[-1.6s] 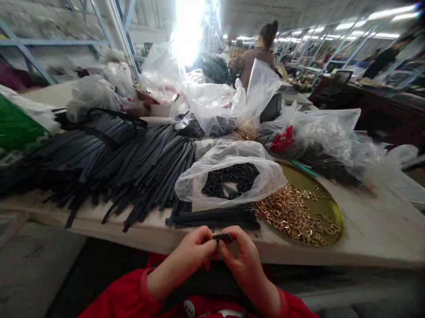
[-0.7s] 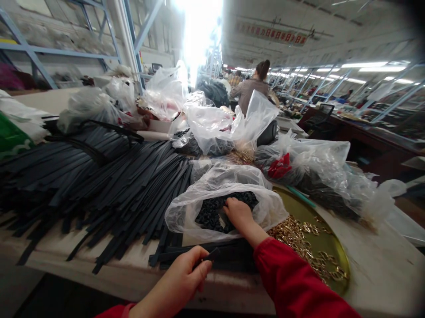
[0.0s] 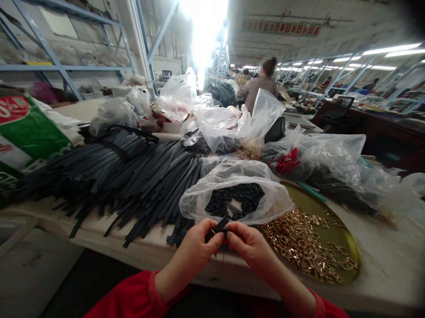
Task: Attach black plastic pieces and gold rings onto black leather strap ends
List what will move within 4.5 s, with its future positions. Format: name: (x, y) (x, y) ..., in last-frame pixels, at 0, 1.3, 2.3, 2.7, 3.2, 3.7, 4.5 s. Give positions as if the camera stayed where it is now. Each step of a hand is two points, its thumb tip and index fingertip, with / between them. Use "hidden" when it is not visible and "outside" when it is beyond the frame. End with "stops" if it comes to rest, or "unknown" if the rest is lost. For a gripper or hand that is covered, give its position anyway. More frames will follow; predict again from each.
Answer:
black leather strap: (216, 230) (211, 242) (212, 274) (211, 275) (207, 279) (211, 277) (216, 292)
small black plastic piece: (226, 231) (225, 239) (217, 271) (215, 275) (217, 284) (219, 277) (219, 294)
gold ring: hidden hidden hidden (211, 270) (218, 280) (232, 267) (236, 285)
left hand: (225, 233)/(223, 233) (215, 242)/(215, 256) (213, 275)/(211, 291) (209, 279)/(219, 270) (214, 280)/(211, 277) (215, 284)/(215, 280) (222, 292)/(218, 296)
right hand: (225, 235)/(220, 236) (227, 239)/(227, 245) (216, 277)/(216, 271) (219, 273)/(219, 268) (217, 281)/(213, 282) (223, 265)/(230, 269) (221, 283)/(225, 291)

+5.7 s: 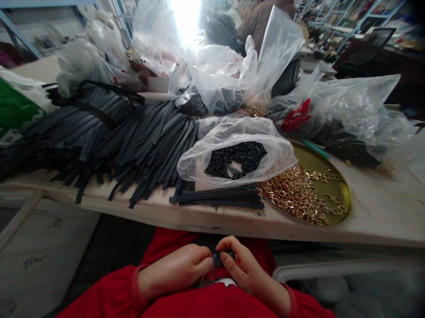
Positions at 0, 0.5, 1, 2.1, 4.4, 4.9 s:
black leather strap: (215, 259) (218, 262) (217, 260) (218, 224) hidden hidden
small black plastic piece: (217, 260) (220, 264) (218, 261) (233, 223) hidden hidden
gold ring: hidden (234, 255) hidden (247, 222) hidden hidden
left hand: (219, 259)/(213, 280) (222, 264)/(213, 284) (217, 267)/(214, 281) (212, 229)/(212, 225) (216, 203)/(213, 201) (167, 153)/(169, 155)
right hand: (221, 255)/(217, 254) (219, 257)/(215, 254) (222, 260)/(216, 253) (240, 222)/(238, 222) unknown

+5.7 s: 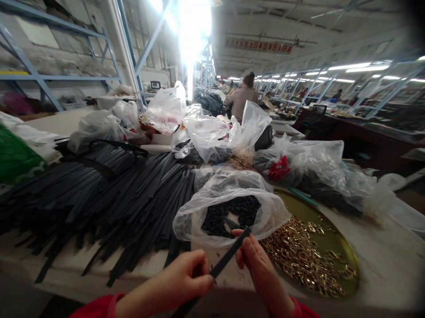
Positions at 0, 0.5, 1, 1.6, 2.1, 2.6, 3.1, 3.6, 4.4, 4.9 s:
black leather strap: (219, 267) (223, 269) (222, 263) (195, 270) (201, 267) (221, 244) (227, 264) (227, 277) (243, 271) (241, 263)
small black plastic piece: hidden hidden hidden hidden hidden (231, 237) (233, 258) (231, 275) hidden hidden
left hand: (206, 274)/(200, 272) (229, 272)/(226, 278) (210, 278)/(209, 290) (210, 242)/(209, 245) (213, 254)/(219, 243) (220, 247)/(224, 254) (228, 269)/(228, 280) (228, 281)/(226, 298) (243, 279)/(237, 279) (239, 269)/(239, 285)
right hand: (242, 239)/(233, 236) (237, 233)/(230, 241) (266, 225)/(266, 231) (243, 231)/(242, 233) (237, 215)/(236, 216) (231, 238)/(232, 242) (237, 256)/(239, 259) (235, 278)/(229, 270) (252, 271)/(252, 270) (272, 255)/(273, 261)

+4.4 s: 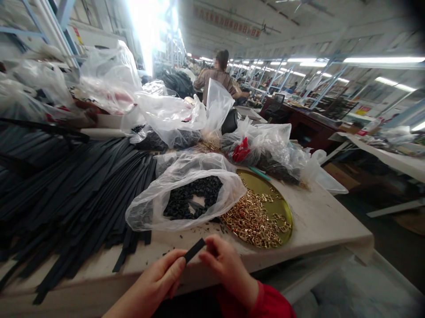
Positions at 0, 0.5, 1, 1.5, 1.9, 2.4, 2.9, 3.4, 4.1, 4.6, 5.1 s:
black leather strap: (193, 251) (191, 244) (179, 246) (179, 259) (175, 258) (184, 253) (184, 259) (179, 252) (173, 244) (172, 241) (165, 235)
gold ring: hidden (222, 232) (192, 245) (189, 247) (179, 255) (177, 262) (173, 266) (171, 256) hidden hidden hidden
left hand: (190, 259)/(190, 259) (188, 250)/(188, 265) (173, 255)/(171, 275) (174, 266)/(171, 286) (172, 270)/(179, 270) (182, 261)/(176, 268) (179, 270)/(170, 276) (177, 259)/(168, 267) (175, 246)/(174, 253) (174, 243)/(174, 249) (173, 236)/(173, 236)
right hand: (203, 248)/(206, 248) (223, 230)/(225, 234) (192, 247)/(190, 241) (189, 248)/(183, 241) (178, 259)/(179, 253) (185, 253)/(182, 262) (177, 265)/(184, 266) (173, 257)/(180, 260) (195, 210)/(197, 212) (193, 216)/(193, 217) (173, 239)/(180, 240)

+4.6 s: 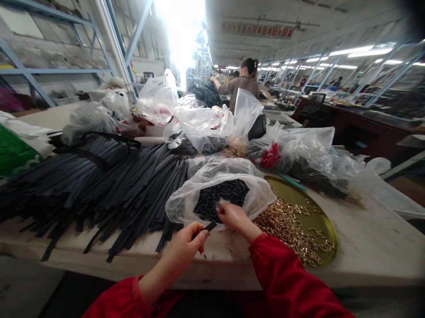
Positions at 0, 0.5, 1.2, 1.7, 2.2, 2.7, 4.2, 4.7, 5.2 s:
black leather strap: (207, 230) (201, 224) (205, 231) (204, 231) (205, 231) (202, 230) (204, 246) (203, 251) (206, 257)
small black plastic piece: hidden (210, 225) (210, 236) (210, 234) (211, 233) (217, 234) (209, 243) (212, 253) (214, 257)
gold ring: hidden hidden hidden hidden hidden hidden (207, 241) (213, 250) (219, 247)
left hand: (208, 231)/(207, 237) (207, 225)/(207, 226) (206, 236)/(207, 236) (204, 235)/(205, 235) (204, 236)/(205, 235) (203, 231)/(201, 242) (205, 249)/(210, 236) (210, 252)/(206, 251) (213, 262)/(214, 259)
right hand: (221, 214)/(221, 215) (209, 227)/(213, 229) (210, 239)/(213, 242) (210, 238)/(210, 242) (208, 235)/(204, 236) (214, 234)/(207, 226) (215, 243)/(215, 245) (213, 252)/(213, 253) (217, 247)/(222, 249)

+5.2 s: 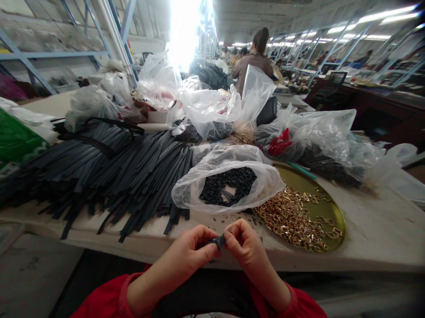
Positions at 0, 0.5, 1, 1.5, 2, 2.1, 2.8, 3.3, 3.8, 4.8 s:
black leather strap: (212, 241) (214, 238) (216, 241) (221, 261) (224, 261) (226, 263) (228, 250) (226, 247) (220, 225) (221, 215)
small black plastic piece: (220, 241) (219, 238) (220, 242) (223, 261) (226, 260) (227, 262) (230, 251) (228, 247) hidden hidden
gold ring: (226, 231) (231, 233) (236, 235) hidden hidden hidden hidden hidden hidden hidden
left hand: (220, 246)/(221, 242) (220, 241)/(219, 240) (224, 243)/(223, 242) (228, 267)/(226, 264) (226, 265)/(224, 281) (227, 265)/(225, 281) (231, 252)/(224, 269) (232, 254)/(229, 269) (191, 219)/(191, 220) (201, 210)/(207, 207)
right hand: (224, 232)/(229, 233) (222, 235)/(225, 236) (222, 235)/(225, 239) (227, 258)/(230, 262) (229, 258)/(230, 264) (231, 259)/(230, 265) (235, 245)/(227, 242) (233, 245)/(224, 243) (247, 217)/(248, 218) (225, 187)/(223, 186)

